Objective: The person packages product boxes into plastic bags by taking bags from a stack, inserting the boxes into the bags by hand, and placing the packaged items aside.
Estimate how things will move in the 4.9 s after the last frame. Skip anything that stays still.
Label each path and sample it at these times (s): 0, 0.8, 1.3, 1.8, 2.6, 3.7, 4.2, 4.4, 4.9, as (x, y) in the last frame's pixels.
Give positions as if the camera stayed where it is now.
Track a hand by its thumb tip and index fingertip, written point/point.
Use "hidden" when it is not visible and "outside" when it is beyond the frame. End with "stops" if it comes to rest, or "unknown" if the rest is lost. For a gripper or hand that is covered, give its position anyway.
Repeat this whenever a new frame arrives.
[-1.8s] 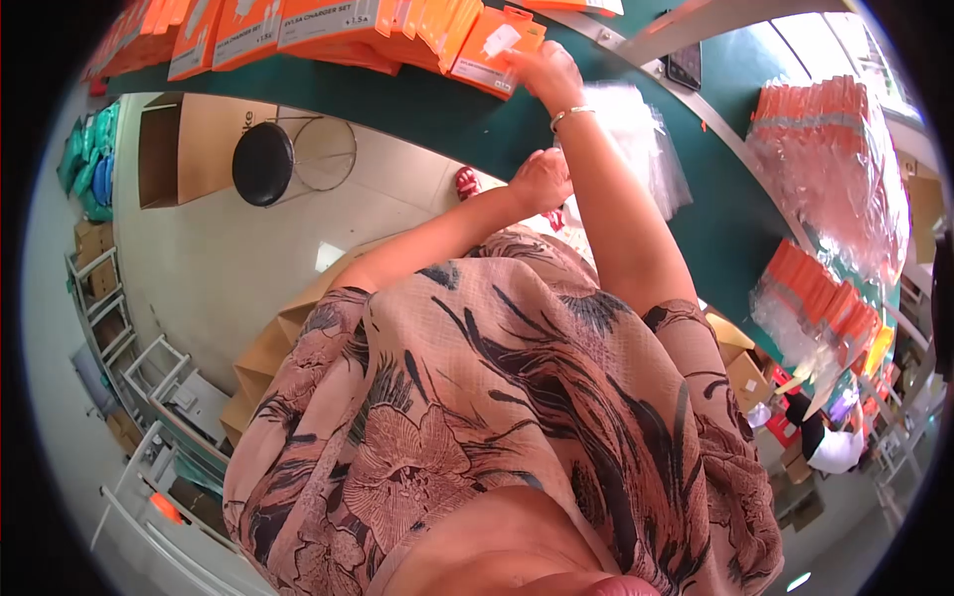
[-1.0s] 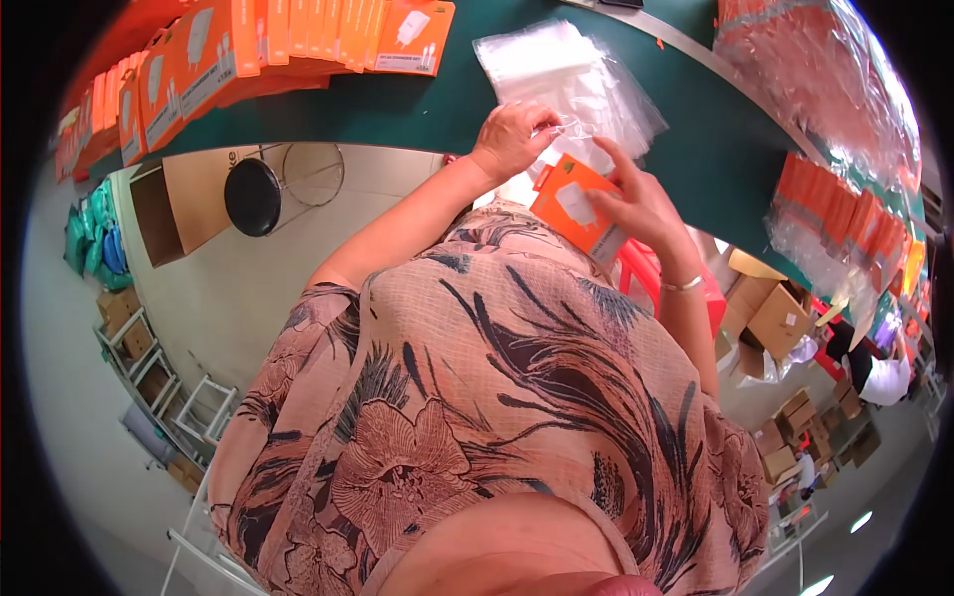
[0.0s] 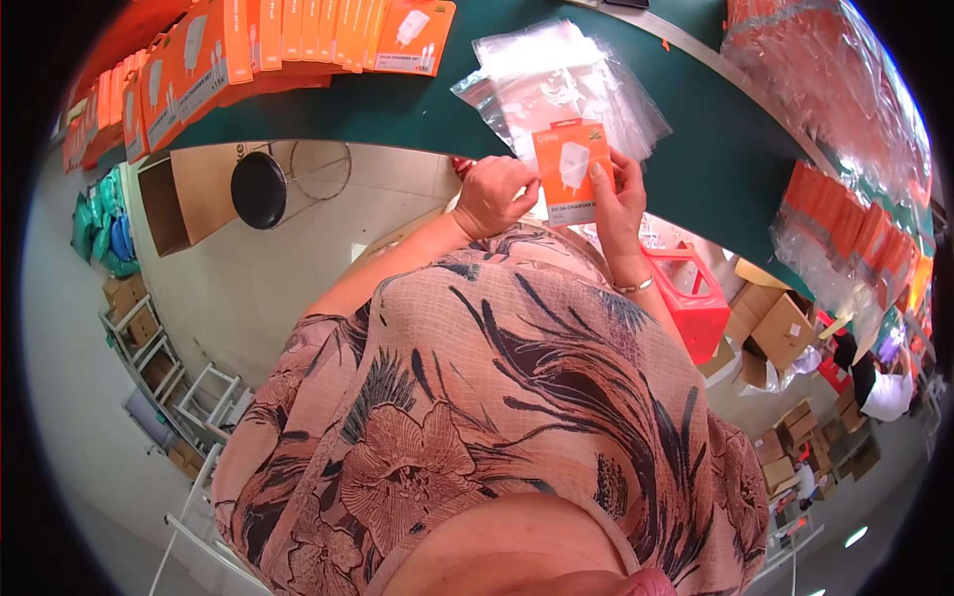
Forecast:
orange charger box: (574, 173) (564, 190) (567, 191) (562, 192) (541, 167) (688, 124) (868, 236) (872, 241) (867, 249)
clear plastic bag: (522, 122) (562, 178) (566, 187) (562, 195) (545, 176) (686, 148) (854, 251) (858, 254) (855, 261)
left hand: (536, 181)/(524, 176) (547, 195)/(545, 184) (551, 210)/(550, 192) (559, 151)/(554, 144) (510, 105)/(501, 112) (690, 47)/(680, 54) (899, 198)/(894, 194) (896, 211)/(889, 199) (882, 207)/(863, 171)
right hand: (593, 166)/(602, 153) (575, 207)/(564, 193) (580, 182)/(572, 164) (569, 193)/(566, 155) (584, 232)/(578, 213) (710, 210)/(698, 201) (730, 269)/(723, 265) (751, 281)/(745, 275) (839, 312)/(837, 315)

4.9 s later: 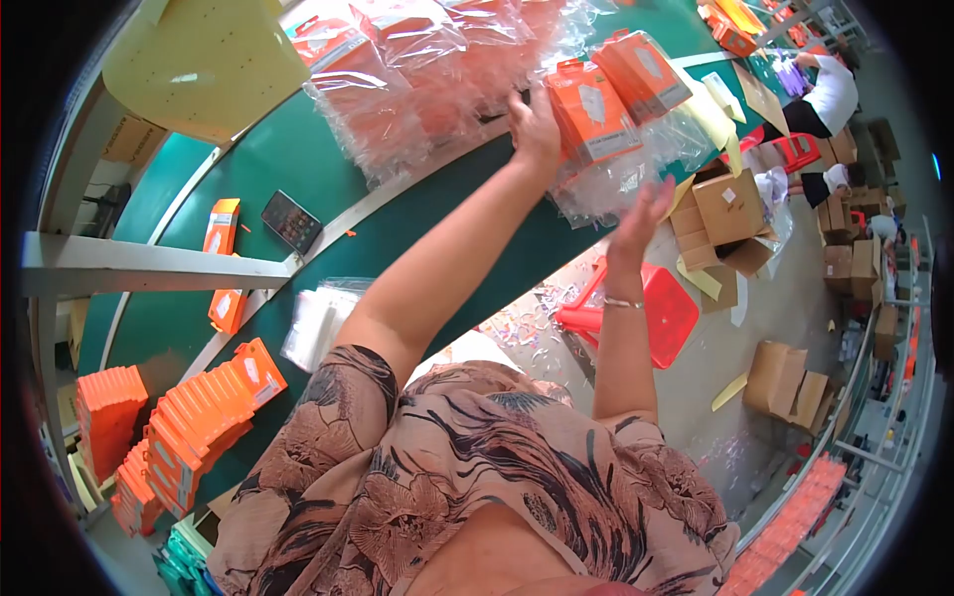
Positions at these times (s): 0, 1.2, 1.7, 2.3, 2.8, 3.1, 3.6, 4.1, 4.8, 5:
orange charger box: (258, 372) (258, 372) (258, 372) (258, 372) (258, 372) (259, 367) (313, 381) (396, 409) (394, 409) (385, 401)
clear plastic bag: hidden (334, 342) (335, 353) (321, 371) (315, 383) (312, 387) (307, 384) (315, 374) (313, 383) (312, 382)
left hand: (535, 81)/(512, 83) (360, 355)/(353, 350) (350, 368)/(347, 370) (335, 387)/(328, 383) (319, 398)/(319, 395) (316, 400)/(316, 395) (325, 396)/(323, 392) (355, 378)/(350, 375) (357, 392)/(355, 391) (339, 398)/(337, 399)
right hand: (648, 185)/(664, 181) (403, 322)/(397, 311) (379, 349)/(387, 346) (332, 375)/(343, 376) (251, 368)/(257, 348) (250, 359)/(257, 358) (297, 366)/(294, 337) (380, 395)/(369, 364) (382, 396)/(363, 372) (377, 390)/(367, 368)

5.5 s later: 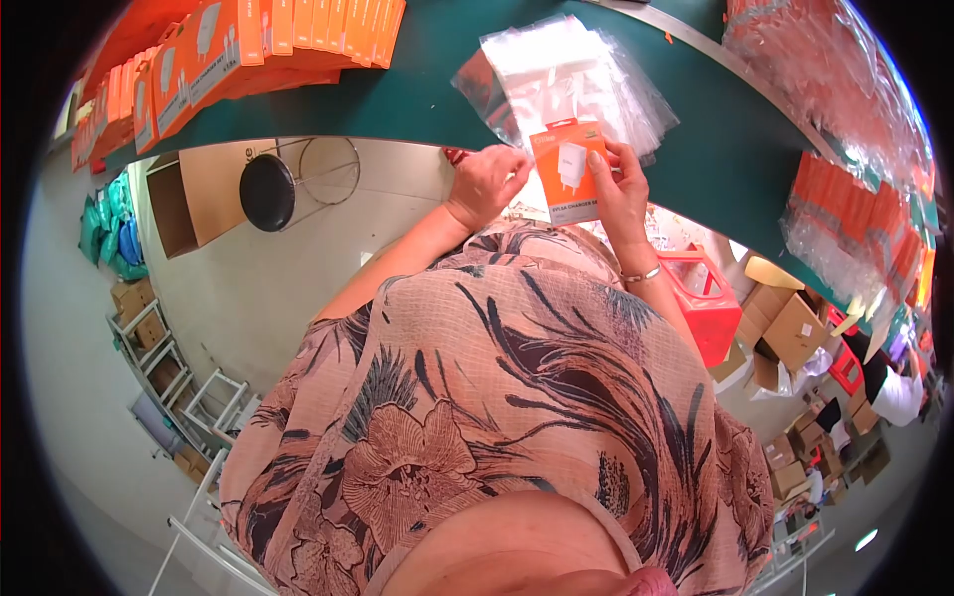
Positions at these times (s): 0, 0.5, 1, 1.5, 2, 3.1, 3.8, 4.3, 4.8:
orange charger box: (571, 173) (551, 177) (558, 179) (558, 180) (554, 188) (650, 124) (895, 241) (907, 299) hidden
clear plastic bag: (514, 101) (530, 115) (550, 148) (556, 173) (556, 191) (643, 136) (882, 255) (888, 315) hidden
left hand: (529, 168)/(519, 164) (530, 170)/(513, 156) (531, 196)/(522, 179) (544, 202)/(543, 184) (530, 181)/(517, 177) (638, 45)/(629, 45) (674, 158)/(666, 153) (572, 122)/(569, 121) (573, 146)/(568, 137)
right hand: (591, 155)/(597, 140) (587, 170)/(593, 165) (574, 171)/(571, 161) (563, 176)/(557, 166) (559, 179)/(552, 163) (623, 193)/(706, 146) (895, 239)/(919, 259) (930, 298)/(934, 276) (626, 152)/(639, 156)

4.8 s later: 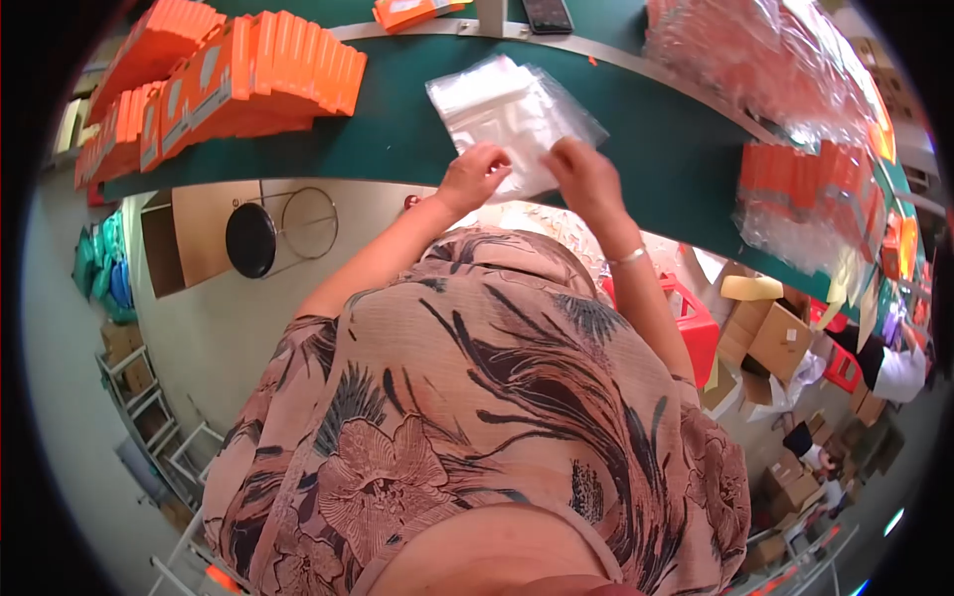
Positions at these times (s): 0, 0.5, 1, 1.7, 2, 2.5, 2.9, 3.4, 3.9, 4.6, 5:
orange charger box: (210, 72) (210, 72) (210, 72) (210, 72) (217, 71) (458, 76) (472, 187) (481, 185) (476, 166) (480, 180) (481, 186)
clear plastic bag: (504, 127) (508, 132) (493, 132) (482, 128) (466, 124) (445, 114) (441, 109) (442, 112) (461, 115) (485, 161) (479, 174)
left hand: (507, 166)/(503, 159) (503, 151)/(495, 151) (495, 149)/(486, 146) (464, 130)/(465, 116) (456, 127)/(456, 110) (453, 136)/(450, 130) (472, 131)/(470, 125) (468, 138)/(468, 137) (446, 167)/(440, 163) (468, 189)/(467, 179) (467, 219)/(472, 214)
right hand: (546, 158)/(560, 160) (538, 166)/(543, 173) (501, 150)/(507, 159) (269, 66)/(297, 29) (223, 62)/(271, 24) (492, 69)/(491, 55) (490, 179)/(487, 125) (495, 177)/(488, 134) (493, 162)/(504, 132) (504, 165)/(509, 164) (491, 179)/(490, 177)

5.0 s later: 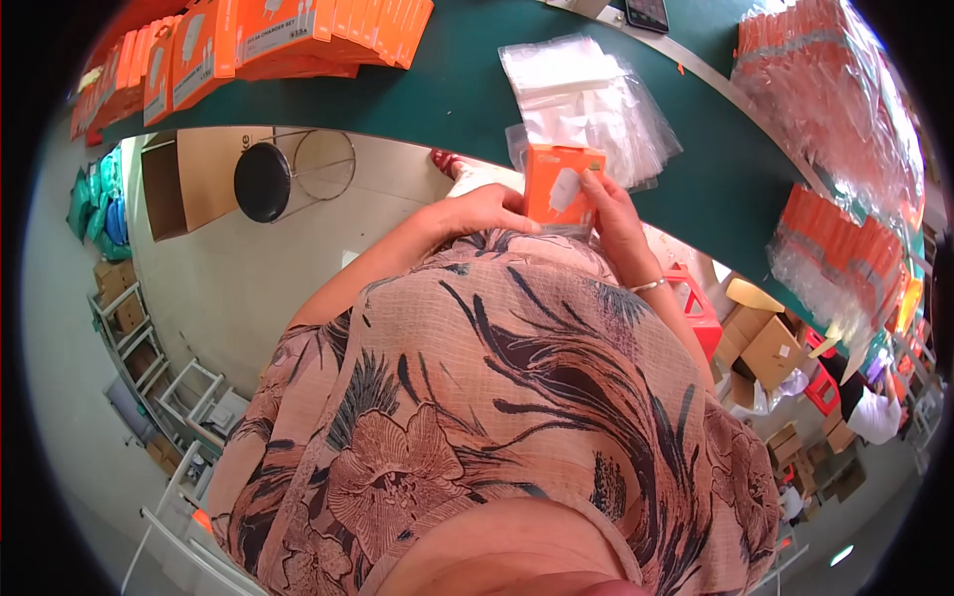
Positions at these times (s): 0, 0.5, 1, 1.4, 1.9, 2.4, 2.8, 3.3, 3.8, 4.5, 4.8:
orange charger box: (562, 189) (558, 195) (548, 197) (510, 80) (697, 174) (780, 202) stops
orange charger box: (276, 18) (276, 18) (276, 18) (276, 18) (276, 18) (276, 18) (276, 18) (276, 18) (276, 18) outside (577, 172)
clear plastic bag: (552, 167) (556, 188) (548, 200) (518, 95) (694, 185) (773, 219) stops
clear plastic bag: hidden hidden hidden hidden hidden (594, 117) (584, 115) (575, 109) (555, 96) (563, 110) (553, 93)
left hand: (541, 220)/(538, 208) (534, 224)/(532, 212) (550, 150)/(544, 145) (472, 32)/(468, 38) (626, 110)/(624, 108) (575, 156)/(576, 148) (586, 144)/(582, 135) (586, 135)/(576, 129) (525, 109)/(515, 104) (535, 113)/(531, 114) (541, 112)/(535, 109)
right hand: (574, 183)/(566, 175) (567, 191)/(561, 172) (554, 212)/(554, 174) (595, 235)/(589, 234) (723, 193)/(716, 183) (761, 202)/(781, 197) (703, 178)/(706, 166) (588, 145)/(587, 154) (548, 99)/(562, 65) outside (604, 151)/(601, 108)

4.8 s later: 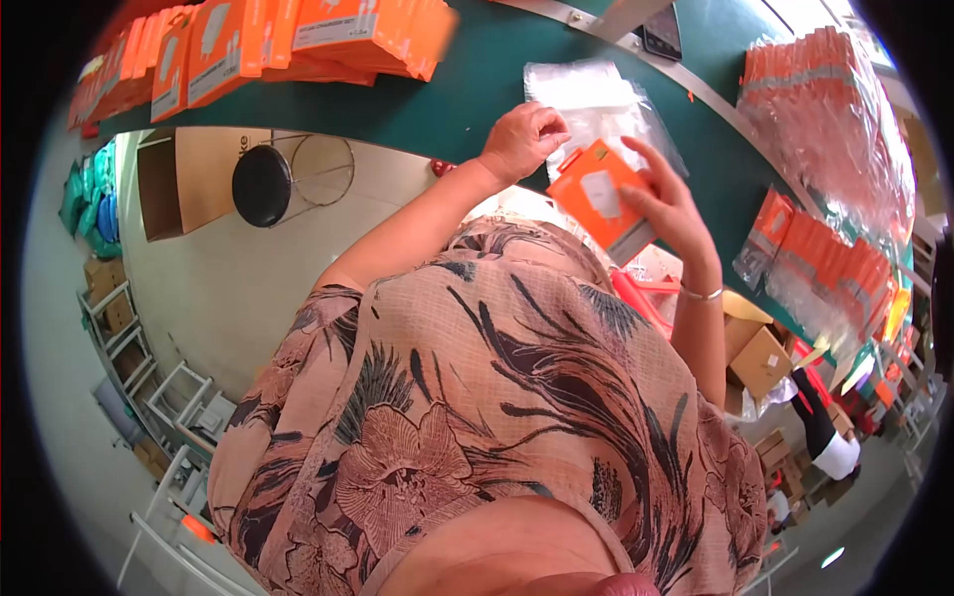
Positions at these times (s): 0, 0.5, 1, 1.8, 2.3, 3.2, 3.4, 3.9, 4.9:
orange charger box: (605, 203) (590, 227) (593, 232) (584, 208) (585, 225) (578, 201) (576, 195) (582, 215) (563, 179)
clear plastic bag: (578, 119) (578, 116) (560, 116) (563, 108) (521, 89) (519, 96) (518, 97) (503, 94) (516, 94)
left hand: (566, 138)/(560, 134) (565, 158)/(566, 153) (566, 160)/(565, 155) (539, 157)/(534, 154) (530, 150)/(525, 146) (528, 166)/(529, 162) (526, 166)/(527, 162) (513, 155)/(512, 152) (512, 163)/(509, 158)
right hand: (629, 183)/(626, 140) (605, 209)/(607, 156) (603, 214)/(597, 176) (600, 199)/(604, 170) (599, 209)/(607, 161) (590, 181)/(593, 134) (587, 178)/(587, 143) (595, 194)/(600, 149) (578, 170)/(579, 142)

